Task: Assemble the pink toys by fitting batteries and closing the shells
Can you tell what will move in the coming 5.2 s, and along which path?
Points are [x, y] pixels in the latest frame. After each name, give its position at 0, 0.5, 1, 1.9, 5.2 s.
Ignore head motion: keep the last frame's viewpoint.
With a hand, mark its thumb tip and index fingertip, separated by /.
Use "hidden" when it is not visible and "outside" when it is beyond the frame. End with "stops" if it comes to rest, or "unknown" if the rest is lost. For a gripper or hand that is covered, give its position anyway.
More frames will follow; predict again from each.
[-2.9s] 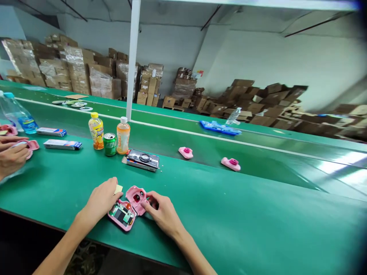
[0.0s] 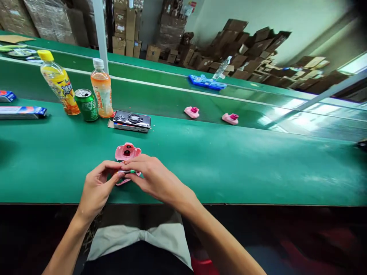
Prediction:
pink toy camera with wired battery: [128, 162] [127, 169] [128, 171] [127, 174] [143, 154]
left hand: [126, 171]/[123, 168] [123, 169]/[122, 162] [120, 168]/[123, 170] [121, 191]/[128, 177] [132, 147]/[140, 138]
right hand: [124, 175]/[120, 175] [131, 168]/[123, 165] [134, 176]/[126, 182] [134, 185]/[125, 179] [165, 159]/[168, 152]

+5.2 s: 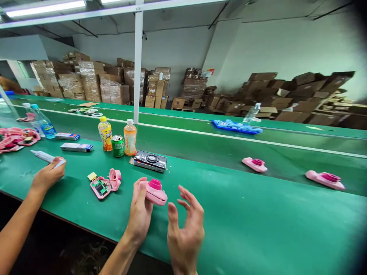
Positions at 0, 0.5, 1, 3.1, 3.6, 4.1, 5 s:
pink toy camera with wired battery: [154, 192] [173, 175] [210, 162] stops
pink toy camera with wired battery: [106, 185] [106, 185] [114, 192] hidden hidden [152, 224] [154, 224]
yellow adhesive backing paper: [92, 176] [92, 176] [104, 179] hidden hidden hidden hidden
right hand: [168, 200]/[174, 194] [178, 175]/[180, 172] [186, 157]/[190, 156] unknown

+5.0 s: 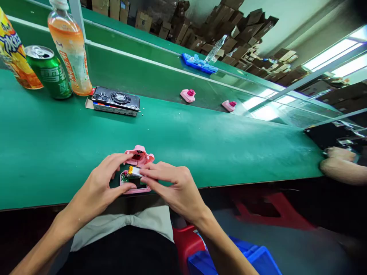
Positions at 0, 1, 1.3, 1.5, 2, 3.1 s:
pink toy camera with wired battery: [135, 173] [141, 169] [142, 169] [142, 171] [144, 172] [148, 146]
left hand: [135, 180]/[137, 157] [136, 186]/[138, 173] [130, 191]/[136, 180] [131, 188]/[137, 180] [130, 190]/[132, 178] [121, 134]/[126, 127]
right hand: [143, 179]/[136, 176] [147, 187]/[141, 181] [147, 190]/[138, 185] [177, 154]/[165, 160] [130, 154]/[137, 152] [130, 145]/[140, 150]

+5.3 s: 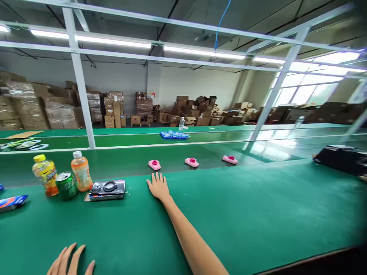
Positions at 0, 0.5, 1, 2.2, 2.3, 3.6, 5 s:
pink toy camera with wired battery: hidden hidden hidden [55, 249] [75, 254] [117, 257] [119, 258]
right hand: [146, 181]/[151, 174] outside/[122, 254] [126, 233]/[124, 213] [64, 227]/[70, 231] [86, 230]/[89, 234] [99, 248]/[98, 258] outside

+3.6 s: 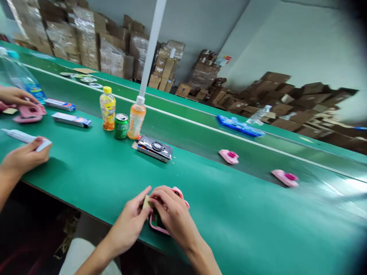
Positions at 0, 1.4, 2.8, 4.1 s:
pink toy camera with wired battery: [166, 212] [170, 214] [170, 213] [173, 216]
left hand: [153, 201]/[150, 186] [166, 220]/[160, 211] [161, 213]/[161, 214] [164, 231]/[169, 224]
right hand: [152, 195]/[149, 201] outside [173, 230]/[163, 224] [204, 214]/[187, 215]

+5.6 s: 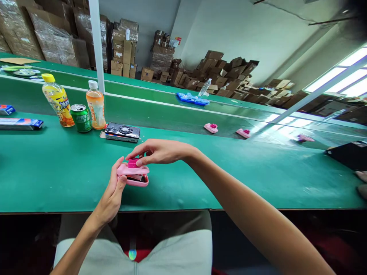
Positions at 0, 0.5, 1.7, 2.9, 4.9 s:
pink toy camera with wired battery: [133, 173] [134, 172] [130, 166] [168, 120] [170, 115]
left hand: [122, 173]/[121, 158] [122, 171]/[125, 161] [121, 168]/[121, 161] [137, 176]/[136, 166] unknown
right hand: [134, 166]/[124, 165] [133, 164]/[123, 164] [133, 173]/[136, 168] [170, 122]/[175, 126] [149, 144]/[145, 139]

